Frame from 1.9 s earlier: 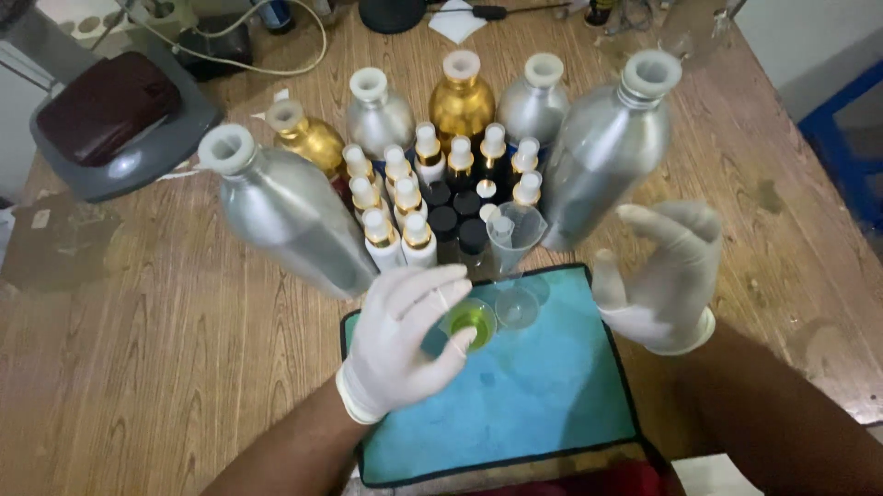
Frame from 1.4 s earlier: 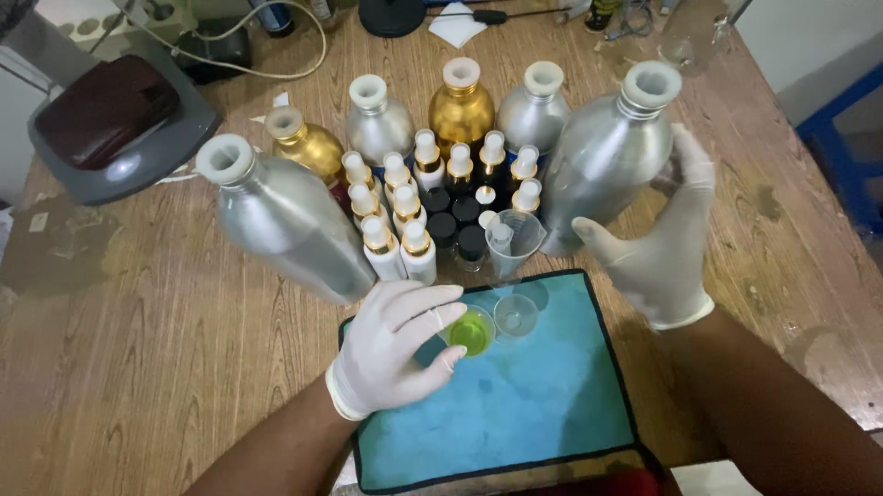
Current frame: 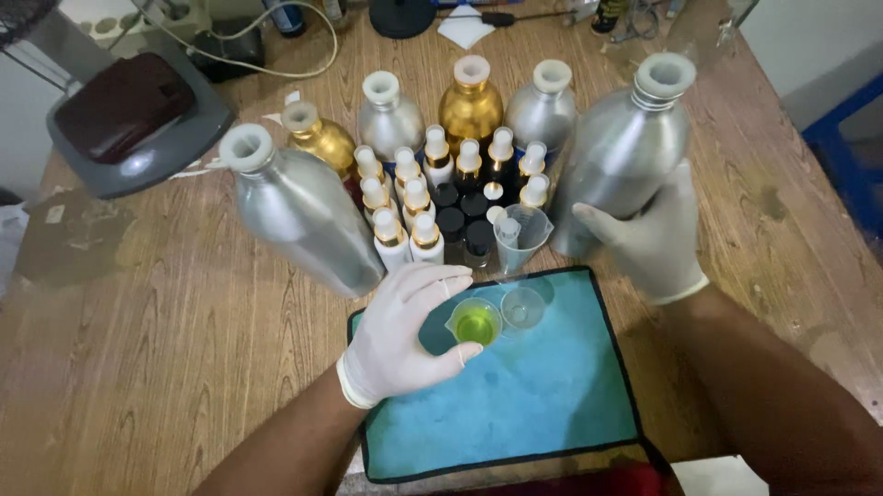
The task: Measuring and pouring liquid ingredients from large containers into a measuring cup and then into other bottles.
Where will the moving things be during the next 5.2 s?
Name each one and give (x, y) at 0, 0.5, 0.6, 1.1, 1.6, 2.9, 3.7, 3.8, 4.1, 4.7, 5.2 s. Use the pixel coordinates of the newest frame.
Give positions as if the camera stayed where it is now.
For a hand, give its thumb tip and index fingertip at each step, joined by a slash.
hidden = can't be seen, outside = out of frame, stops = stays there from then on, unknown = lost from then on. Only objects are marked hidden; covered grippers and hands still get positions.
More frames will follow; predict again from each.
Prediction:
large silver aluminium bottle: (621, 158) (684, 253) (698, 283) (650, 293) (660, 274) (677, 283) (650, 291) (652, 293) (632, 272) (638, 267) (615, 278)
white plastic bottle stopper: (665, 76) (758, 192) (750, 198) (694, 237) (695, 230) (721, 223) (710, 211) (711, 205) (539, 252) (432, 306) (437, 313)
left hand: (474, 347)/(462, 279) (594, 338)/(640, 227) (653, 318)/(733, 211) (683, 252)/(749, 224) (737, 284)/(760, 181) (702, 253)/(747, 210) (723, 244)/(759, 124) (719, 228)/(748, 124) (549, 288)/(555, 202) (428, 330)/(437, 291) (433, 338)/(439, 302)
right hand: (576, 210)/(617, 148) (634, 284)/(647, 191) (643, 253)/(633, 203) (605, 339)/(640, 217) (598, 333)/(619, 240) (615, 336)/(630, 211) (608, 336)/(633, 218) (608, 337)/(639, 219) (596, 334)/(619, 222) (621, 327)/(629, 219) (633, 329)/(625, 220)

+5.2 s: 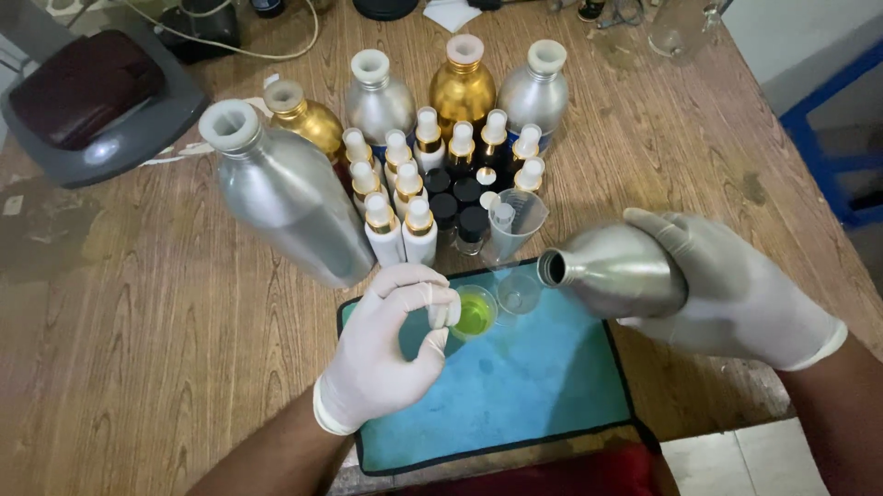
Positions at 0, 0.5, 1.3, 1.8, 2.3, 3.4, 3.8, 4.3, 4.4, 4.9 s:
large silver aluminium bottle: (618, 271) (609, 275) (607, 275) (606, 276) (605, 278) (609, 280) (610, 273) (639, 256) (639, 258) (650, 253)
white plastic bottle stopper: (444, 309) (443, 306) (445, 304) (446, 303) (444, 305) (445, 305) (446, 306) (446, 301) (459, 294) (727, 234)
left hand: (436, 334)/(443, 297) (438, 328)/(443, 292) (440, 327)/(442, 292) (439, 329)/(442, 290) (439, 328)/(441, 291) (440, 329)/(442, 291) (439, 329)/(441, 293) (437, 321)/(446, 286) (451, 315)/(464, 280) (739, 287)/(744, 205)
right hand: (633, 322)/(628, 213) (623, 321)/(616, 216) (626, 320)/(623, 219) (621, 321)/(617, 218) (621, 323)/(618, 224) (624, 325)/(623, 223) (613, 324)/(611, 217) (609, 329)/(638, 210) (603, 329)/(633, 208) (606, 328)/(603, 244)

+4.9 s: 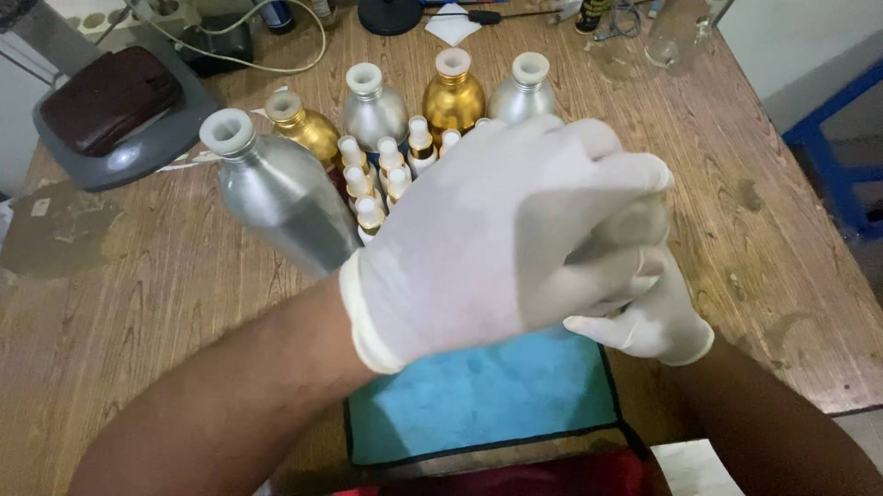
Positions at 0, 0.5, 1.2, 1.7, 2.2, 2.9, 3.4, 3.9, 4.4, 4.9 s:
large silver aluminium bottle: (618, 251) (629, 289) (642, 285) (640, 276) (639, 267) (608, 292) stops
white plastic bottle stopper: (637, 220) (673, 219) (675, 213) (676, 210) (663, 212) (653, 204) (653, 207) (655, 211) (646, 201) (649, 206)
left hand: (649, 269)/(649, 194) (699, 248)/(645, 215) (651, 245)/(654, 211) (706, 241)/(678, 178) (674, 253)/(718, 142) (685, 242)/(704, 133) (688, 246)/(711, 134) (684, 252)/(719, 123) (669, 225)/(688, 117) (662, 227)/(685, 141)
right hand: (576, 323)/(575, 243) (576, 329)/(574, 282) (567, 321)/(570, 242) (575, 327)/(577, 255) (569, 322)/(578, 243) (575, 332)/(592, 236) (574, 327)/(583, 241) (574, 326)/(587, 235) (568, 319)/(590, 211) (575, 328)/(573, 269)

